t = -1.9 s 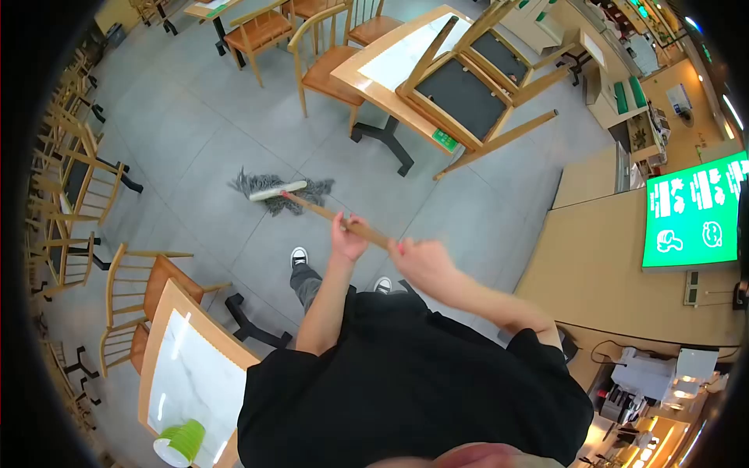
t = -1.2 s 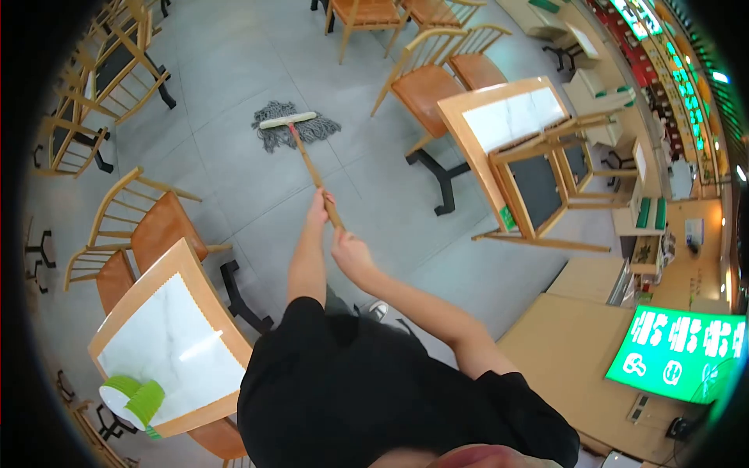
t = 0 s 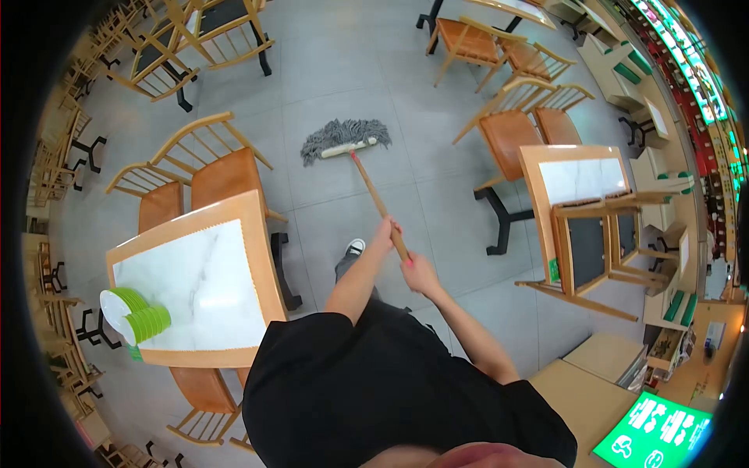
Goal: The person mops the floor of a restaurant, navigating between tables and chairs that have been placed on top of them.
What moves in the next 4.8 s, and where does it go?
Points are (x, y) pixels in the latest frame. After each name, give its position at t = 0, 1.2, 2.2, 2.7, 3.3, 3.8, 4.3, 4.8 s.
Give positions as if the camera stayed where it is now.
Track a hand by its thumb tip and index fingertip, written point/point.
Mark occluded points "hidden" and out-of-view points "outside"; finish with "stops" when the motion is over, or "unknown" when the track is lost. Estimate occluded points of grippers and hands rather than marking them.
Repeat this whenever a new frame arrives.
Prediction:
gray string mop with wooden handle: (371, 188) (389, 164) (338, 122) (310, 91) (419, 252) (394, 230) (350, 121) (397, 215)
left hand: (393, 215)/(393, 221) (410, 201)/(409, 204) (374, 145)/(374, 151) (335, 113)/(337, 117) (447, 274)/(441, 278) (410, 249)/(409, 254) (374, 158)/(378, 164) (436, 275)/(427, 275)
right hand: (403, 262)/(404, 259) (436, 229)/(434, 225) (391, 162)/(395, 161) (328, 123)/(331, 127) (483, 357)/(484, 348) (434, 318)/(438, 312) (373, 173)/(374, 177) (446, 312)/(448, 311)

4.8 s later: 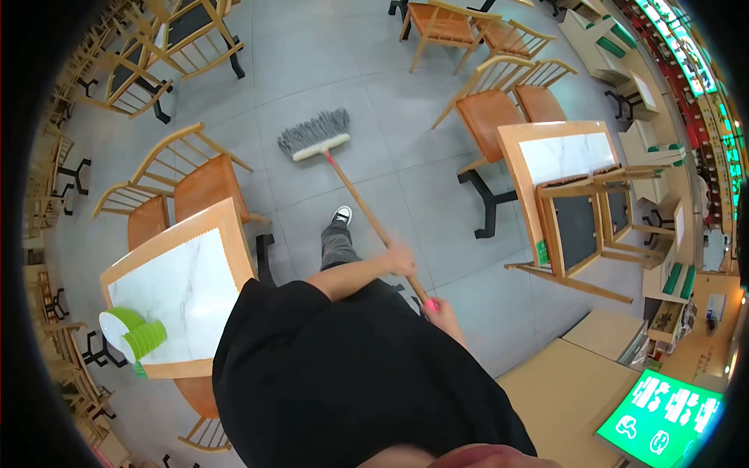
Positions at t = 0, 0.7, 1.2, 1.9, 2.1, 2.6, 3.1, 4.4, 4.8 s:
gray string mop with wooden handle: (367, 211) (352, 199) (316, 117) (376, 241) (374, 240) (308, 125) (351, 200) (320, 152) (370, 249)
left hand: (414, 267)/(405, 268) (390, 243)/(389, 246) (325, 172)/(328, 153) (428, 321)/(428, 316) (426, 318)/(427, 316) (336, 180)/(336, 172) (401, 277)/(400, 272) (359, 219)/(359, 213) (421, 318)/(418, 310)
right hand: (424, 307)/(426, 305) (395, 277)/(401, 277) (348, 177)/(351, 176) (436, 332)/(441, 326) (432, 327)/(438, 322) (325, 181)/(334, 190) (411, 286)/(413, 289) (361, 222)/(363, 228) (443, 316)/(446, 309)

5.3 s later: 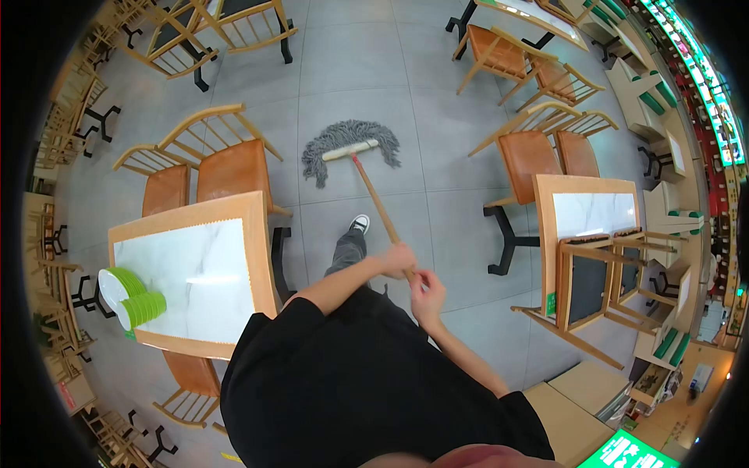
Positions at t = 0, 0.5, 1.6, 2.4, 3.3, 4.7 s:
gray string mop with wooden handle: (374, 199) (353, 131) (347, 131) (400, 265) (344, 144) (330, 130)
left hand: (406, 274)/(404, 267) (381, 193)/(382, 187) (375, 189)/(374, 185) (429, 331)/(428, 326) (359, 199)/(362, 193) (363, 192)/(368, 183)
right hand: (418, 275)/(417, 273) (377, 194)/(380, 193) (372, 182)/(377, 183) (432, 347)/(439, 328) (351, 204)/(354, 198) (349, 185)/(353, 190)

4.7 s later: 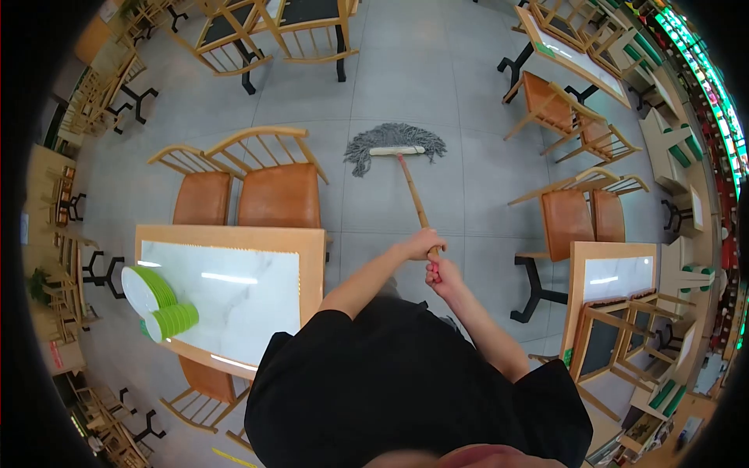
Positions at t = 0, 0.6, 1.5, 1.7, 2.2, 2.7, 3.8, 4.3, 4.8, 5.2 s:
gray string mop with wooden handle: (414, 194) (410, 119) (422, 14) outside outside outside outside outside outside outside
left hand: (436, 259)/(442, 251) (416, 179)/(419, 172) (427, 38)/(427, 35) (421, 21)/(422, 19) (435, 8)/(436, 8) outside outside outside outside outside
right hand: (430, 255)/(433, 261) (407, 169)/(410, 173) (419, 31)/(419, 32) (415, 10)/(416, 13) outside outside outside outside outside outside

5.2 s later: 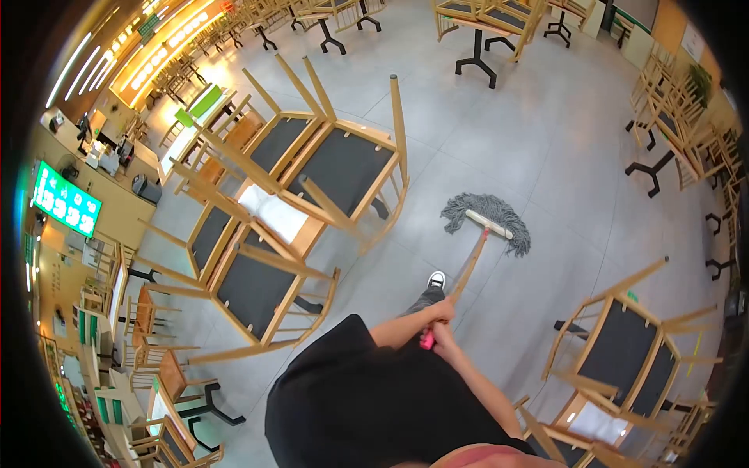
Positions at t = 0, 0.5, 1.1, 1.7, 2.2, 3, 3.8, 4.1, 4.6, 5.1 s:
gray string mop with wooden handle: (466, 270) (495, 183) (533, 111) (554, 85) (565, 68) (589, 53) (589, 45) (592, 44) (598, 35) (582, 28)
left hand: (452, 315)/(450, 300) (480, 228)/(478, 217) (519, 134)/(518, 132) (547, 103)/(544, 102) (559, 87)/(556, 85) (588, 63)/(585, 63) (601, 60)/(601, 60) (607, 57)/(607, 57) (608, 46)/(609, 46) (597, 40)/(597, 41)
right hand: (430, 319)/(430, 319) (465, 216)/(464, 215) (513, 112)/(512, 113) (544, 89)/(544, 88) (560, 67)/(561, 68) (588, 53)/(587, 53) (603, 50)/(602, 52) (609, 50)/(609, 51) (614, 41)/(614, 43) (600, 33)/(601, 34)

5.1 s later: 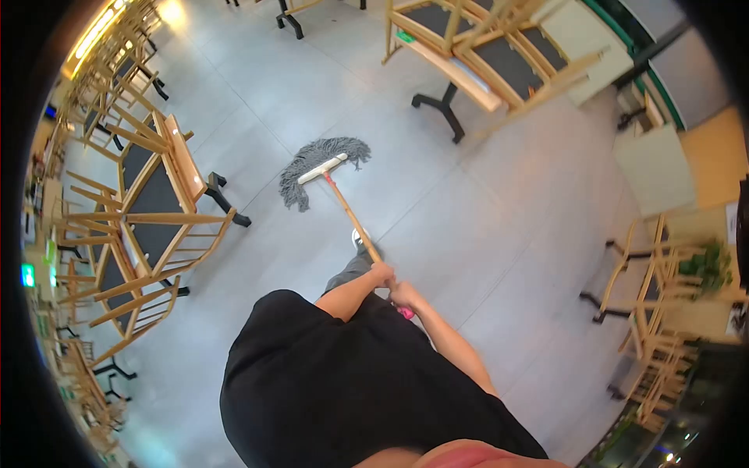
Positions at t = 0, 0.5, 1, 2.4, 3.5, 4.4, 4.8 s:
gray string mop with wooden handle: (353, 220) (311, 115) (298, 45) (209, 25) (134, 80) (93, 126) (84, 153)
left hand: (394, 272)/(394, 273) (347, 149)/(348, 153) (319, 68)/(319, 71) (234, 19)/(234, 19) (159, 66)/(160, 64) (104, 125)/(105, 124) (93, 150)/(95, 151)
right hand: (387, 293)/(392, 298) (336, 157)/(336, 158) (308, 57)/(308, 59) (239, 0)/outside (147, 49)/(149, 50) (92, 118)/(93, 117) (82, 148)/(83, 147)

